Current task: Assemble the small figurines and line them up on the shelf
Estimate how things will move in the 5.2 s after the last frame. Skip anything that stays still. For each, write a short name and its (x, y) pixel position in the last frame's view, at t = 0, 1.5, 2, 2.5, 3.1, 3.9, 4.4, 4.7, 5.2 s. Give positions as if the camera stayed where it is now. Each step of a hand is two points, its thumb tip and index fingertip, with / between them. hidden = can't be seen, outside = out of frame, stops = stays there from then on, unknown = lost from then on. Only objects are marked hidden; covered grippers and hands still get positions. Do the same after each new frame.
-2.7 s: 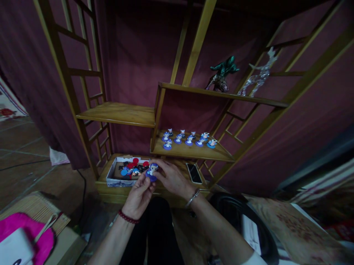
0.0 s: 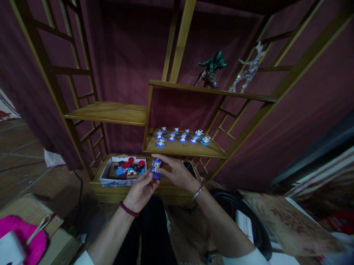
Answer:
purple-haired figurine on a round purple base: (157, 169) (167, 162) (166, 161) (167, 159) (170, 161) (170, 159) (168, 159) stops
left hand: (153, 176)/(154, 172) (165, 168)/(166, 166) (163, 167)/(164, 164) (165, 166)/(166, 161) (167, 166)/(168, 164) (166, 165)/(166, 163) (164, 166)/(164, 162) stops
right hand: (157, 171)/(152, 156) (169, 164)/(166, 155) (166, 163)/(163, 153) (169, 161)/(166, 150) (172, 162)/(170, 154) (171, 160)/(170, 152) (170, 160)/(168, 151) stops

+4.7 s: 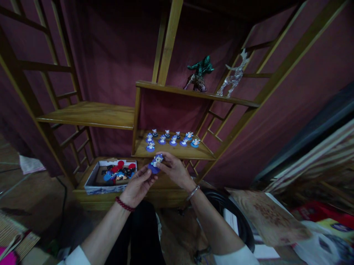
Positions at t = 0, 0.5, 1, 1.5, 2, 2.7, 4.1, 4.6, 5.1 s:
purple-haired figurine on a round purple base: (157, 163) (155, 165) (152, 165) (149, 169) (143, 169) (136, 167) (132, 171) (136, 170) (143, 168)
left hand: (152, 172)/(152, 167) (150, 171)/(151, 169) (148, 172)/(148, 169) (145, 176)/(147, 173) (141, 176)/(141, 172) (136, 176)/(133, 167) (127, 178)/(129, 178) (132, 177)/(135, 174) (140, 175)/(142, 172)
right hand: (158, 165)/(156, 155) (157, 167)/(154, 157) (153, 168)/(150, 157) (151, 171)/(145, 162) (145, 171)/(141, 161) (137, 170)/(137, 160) (133, 173)/(129, 163) (137, 172)/(133, 160) (144, 172)/(141, 160)

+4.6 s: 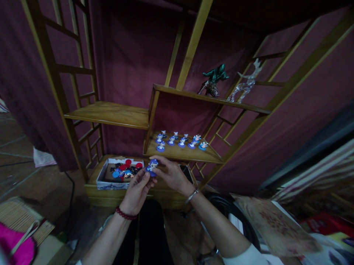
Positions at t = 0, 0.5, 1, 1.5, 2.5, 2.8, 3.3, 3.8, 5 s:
purple-haired figurine on a round purple base: (152, 167) (158, 166) (164, 167) (168, 169) (175, 162) (179, 161) (183, 154) (181, 149) (176, 147)
left hand: (149, 174)/(151, 171) (155, 173)/(157, 170) (161, 173)/(161, 173) (165, 175)/(165, 171) (173, 167)/(173, 164) (179, 165)/(178, 162) (181, 158)/(181, 158) (181, 160)/(177, 153) (177, 159)/(171, 150)
right hand: (154, 170)/(150, 158) (159, 169)/(156, 158) (164, 169)/(161, 161) (168, 170)/(164, 162) (174, 170)/(173, 156) (178, 167)/(175, 158) (180, 160)/(180, 149) (178, 154)/(179, 143) (174, 152)/(174, 142)

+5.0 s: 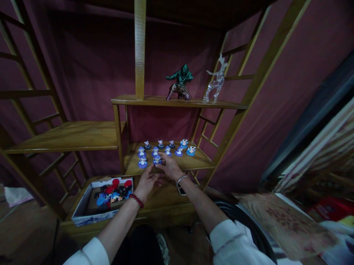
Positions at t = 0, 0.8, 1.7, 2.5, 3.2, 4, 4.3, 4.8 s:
left hand: (159, 174)/(153, 163) (158, 180)/(156, 164) (160, 181)/(154, 165) (159, 184)/(155, 166) (153, 189)/(154, 175) (131, 200)/(136, 199) (121, 202)/(126, 201) (122, 207)/(128, 206)
right hand: (156, 165)/(156, 153) (158, 162)/(156, 156) (158, 160)/(155, 155) (157, 162)/(156, 152) (166, 169)/(166, 162) (134, 197)/(129, 194) (128, 200)/(121, 198) (129, 202)/(122, 201)

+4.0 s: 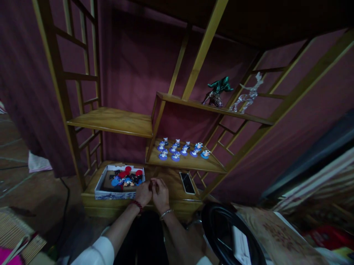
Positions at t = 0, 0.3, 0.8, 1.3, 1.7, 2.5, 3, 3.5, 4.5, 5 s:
left hand: (151, 186)/(153, 187) (141, 186)/(143, 187) (139, 191)/(143, 192) (137, 196)/(142, 191) stops
right hand: (155, 183)/(150, 180) (147, 186)/(141, 182) (146, 188)/(140, 186) (168, 184)/(165, 181) (193, 156)/(187, 155) (188, 149)/(179, 152) (187, 150)/(179, 154) (187, 150)/(179, 154) (185, 153)/(180, 152) (186, 162)/(183, 160)

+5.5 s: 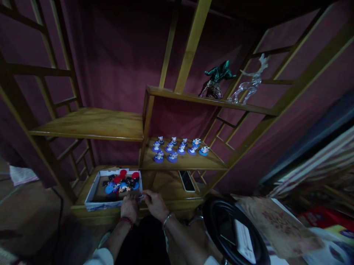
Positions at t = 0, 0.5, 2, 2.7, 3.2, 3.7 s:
right hand: (145, 195)/(139, 194) (134, 190)/(129, 189) (125, 194)/(124, 197) (125, 193)/(123, 197) (125, 193)/(124, 197) (125, 191)/(125, 185)

